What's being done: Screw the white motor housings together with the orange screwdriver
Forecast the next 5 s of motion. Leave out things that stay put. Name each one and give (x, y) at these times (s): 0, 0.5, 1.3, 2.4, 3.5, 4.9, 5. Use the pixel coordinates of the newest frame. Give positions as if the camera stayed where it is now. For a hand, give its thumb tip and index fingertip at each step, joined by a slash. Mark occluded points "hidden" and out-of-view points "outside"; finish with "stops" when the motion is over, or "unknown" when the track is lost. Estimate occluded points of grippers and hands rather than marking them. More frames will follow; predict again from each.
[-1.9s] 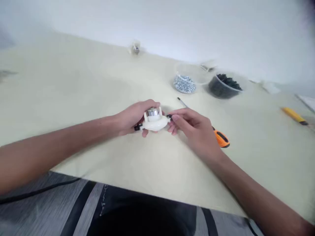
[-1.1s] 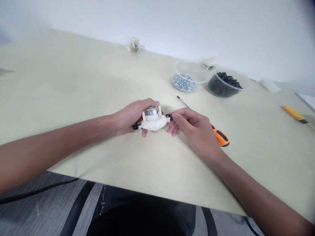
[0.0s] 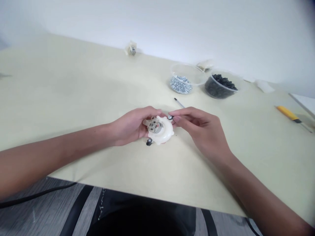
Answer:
white plastic motor housing: (159, 130) (158, 133) (166, 130) (163, 129) (167, 129) stops
small black clip with screw: (170, 118) (171, 118) (172, 112) (161, 110) (161, 113) stops
left hand: (165, 112)/(170, 121) (171, 117)/(165, 120) (169, 114)/(169, 114) (166, 112)/(159, 114) (163, 112)/(156, 116) (162, 112)/(162, 113) (163, 112)/(162, 113)
right hand: (176, 118)/(170, 115) (174, 120)/(170, 110) (175, 116)/(172, 110) (167, 127)/(166, 118) (174, 124)/(166, 113) stops

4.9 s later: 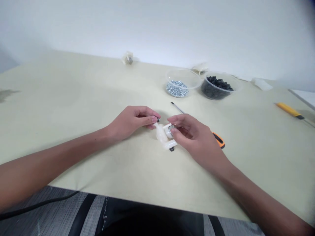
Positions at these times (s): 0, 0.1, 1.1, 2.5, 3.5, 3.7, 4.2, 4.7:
orange and black screwdriver: (216, 138) (216, 138) (216, 138) (252, 69) (219, 85) (216, 79) (212, 75) (207, 72)
left hand: (158, 117)/(159, 118) (158, 117)/(159, 118) (160, 127)/(157, 125) stops
right hand: (170, 129)/(168, 122) (170, 130)/(169, 120) (171, 128)/(171, 119) (265, 64)/(262, 55) (220, 82)/(240, 52) (227, 63)/(229, 47) unknown

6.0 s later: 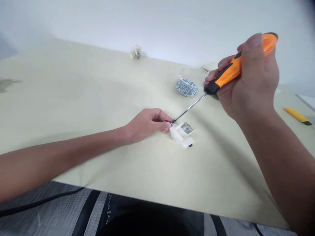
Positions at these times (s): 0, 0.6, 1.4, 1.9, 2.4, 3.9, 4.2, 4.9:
white plastic motor housing: (182, 134) (182, 132) (182, 127) (182, 125) (181, 124) (181, 131) stops
orange and black screwdriver: (228, 73) (231, 72) (233, 71) (227, 95) (222, 113) hidden hidden (248, 102)
small black clip with screw: (169, 123) (169, 121) (168, 118) stops
left hand: (171, 126)/(171, 123) (171, 125)/(170, 122) (170, 122)/(172, 116) (169, 119)/(171, 116) (168, 118)/(170, 115) (172, 122)/(167, 122) (169, 121)/(166, 121) (169, 120)/(165, 121)

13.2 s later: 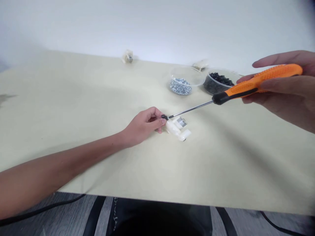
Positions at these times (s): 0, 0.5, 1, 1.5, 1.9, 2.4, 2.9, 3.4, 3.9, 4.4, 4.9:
orange and black screwdriver: (243, 88) (240, 97) (237, 106) (205, 127) (205, 126) (205, 125) (206, 123) (207, 124) (206, 124) stops
small black clip with screw: (164, 117) (165, 117) (164, 117) (165, 118) (166, 121) (166, 122) (167, 122) (167, 123) stops
left hand: (166, 120)/(161, 122) (166, 120)/(161, 123) (166, 119)/(160, 122) (166, 120)/(160, 122) (167, 116)/(162, 124) (166, 119)/(169, 120) (166, 121)/(167, 122) (164, 122)/(166, 122) (166, 126)/(163, 125) (167, 127)/(162, 126) (166, 127)/(165, 126)

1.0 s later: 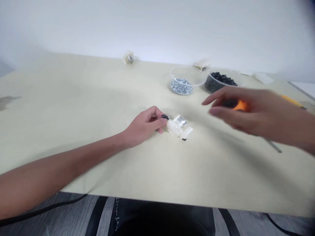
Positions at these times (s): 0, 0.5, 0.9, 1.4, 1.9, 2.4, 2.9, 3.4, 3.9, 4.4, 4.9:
white plastic motor housing: (179, 127) (179, 129) (179, 129) (180, 130) (182, 131) (182, 133) (181, 133) (181, 133) (181, 132) (180, 131) (180, 129)
orange and black screwdriver: (239, 106) (207, 127) (207, 126) (206, 125) (208, 123) (208, 124) (208, 124) (207, 124) (206, 123) (204, 121) (204, 120)
small black clip with screw: (165, 117) (166, 118) (167, 121) (167, 123) (168, 122) (168, 123) (168, 125) stops
left hand: (167, 119)/(161, 123) (167, 120)/(162, 122) (168, 116)/(163, 125) (167, 119)/(171, 120) (167, 122)/(168, 122) (166, 123)/(168, 122) (167, 126)/(164, 126) (168, 128)/(163, 126) (167, 127)/(166, 126) (166, 129)/(166, 129) (166, 129)/(164, 129)
right hand: (210, 108)/(210, 104) (182, 126)/(182, 127) (183, 127)/(184, 126) (183, 127)/(184, 127) (185, 127)/(188, 128) (186, 130)/(188, 129) (186, 130)/(189, 130) (184, 130)/(187, 129) (186, 129)/(187, 126) (184, 129)/(186, 125) (184, 128)/(184, 123)

